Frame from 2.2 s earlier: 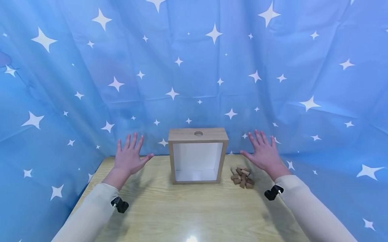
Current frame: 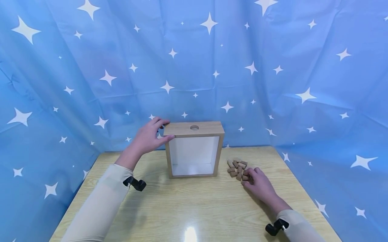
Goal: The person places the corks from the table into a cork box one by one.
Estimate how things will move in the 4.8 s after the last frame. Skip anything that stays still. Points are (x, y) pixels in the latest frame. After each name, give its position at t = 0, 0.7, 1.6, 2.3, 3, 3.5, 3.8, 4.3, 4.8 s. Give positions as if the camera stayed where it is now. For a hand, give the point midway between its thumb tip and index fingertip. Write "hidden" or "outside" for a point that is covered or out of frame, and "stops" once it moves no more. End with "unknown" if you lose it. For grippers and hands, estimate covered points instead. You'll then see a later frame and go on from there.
tan wine cork: (245, 178) (245, 178) (243, 170) (241, 155) (237, 139) (231, 127) (223, 123) (208, 122) (196, 125)
right hand: (248, 179) (248, 179) (249, 172) (244, 155) (243, 141) (238, 129) (231, 124) (215, 122) (204, 123)

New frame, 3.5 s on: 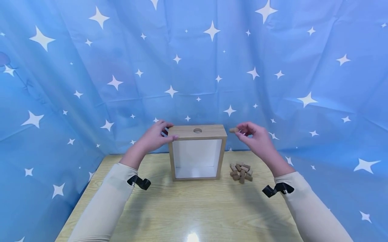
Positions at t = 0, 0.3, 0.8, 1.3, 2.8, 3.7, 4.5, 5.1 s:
tan wine cork: (233, 130) (226, 126) (210, 124) (199, 127) (182, 169) stops
right hand: (241, 132) (233, 127) (217, 124) (207, 126) (206, 128) (238, 134) (246, 157) (252, 170)

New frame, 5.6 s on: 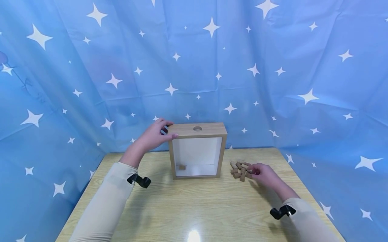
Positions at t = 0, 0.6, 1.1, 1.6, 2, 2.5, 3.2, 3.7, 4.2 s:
tan wine cork: (249, 175) (248, 175) (248, 174) (249, 170) (252, 161) (251, 148) (242, 130) (233, 123) (223, 120)
right hand: (253, 174) (253, 175) (252, 176) (254, 170) (257, 162) (255, 148) (247, 131) (238, 122) (228, 119)

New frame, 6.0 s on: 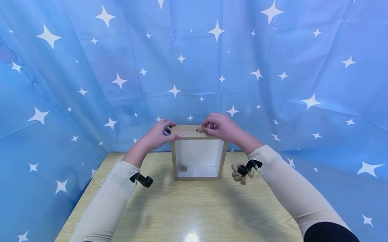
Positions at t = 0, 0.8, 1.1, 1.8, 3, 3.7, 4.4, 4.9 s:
tan wine cork: (201, 128) (204, 168) stops
right hand: (208, 129) (207, 129) (210, 128) (233, 126) (252, 157) (258, 168) (256, 173) (256, 173)

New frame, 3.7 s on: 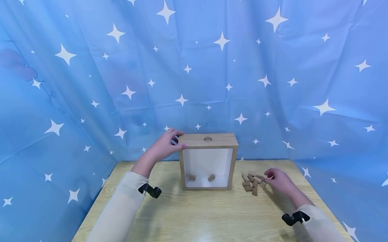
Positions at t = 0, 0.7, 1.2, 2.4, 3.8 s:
tan wine cork: (263, 184) (263, 183) (263, 183) (264, 168) (249, 133)
right hand: (269, 178) (268, 182) (268, 183) (267, 168) (252, 133)

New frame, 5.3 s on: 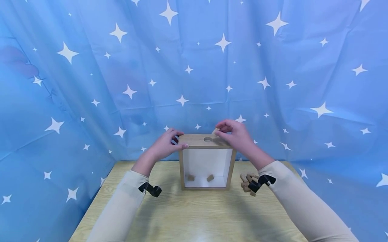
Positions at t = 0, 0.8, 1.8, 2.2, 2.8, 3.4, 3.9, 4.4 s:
tan wine cork: (215, 132) (208, 139) (201, 177) stops
right hand: (220, 130) (211, 137) (230, 138) (249, 147) (256, 173) (256, 190) stops

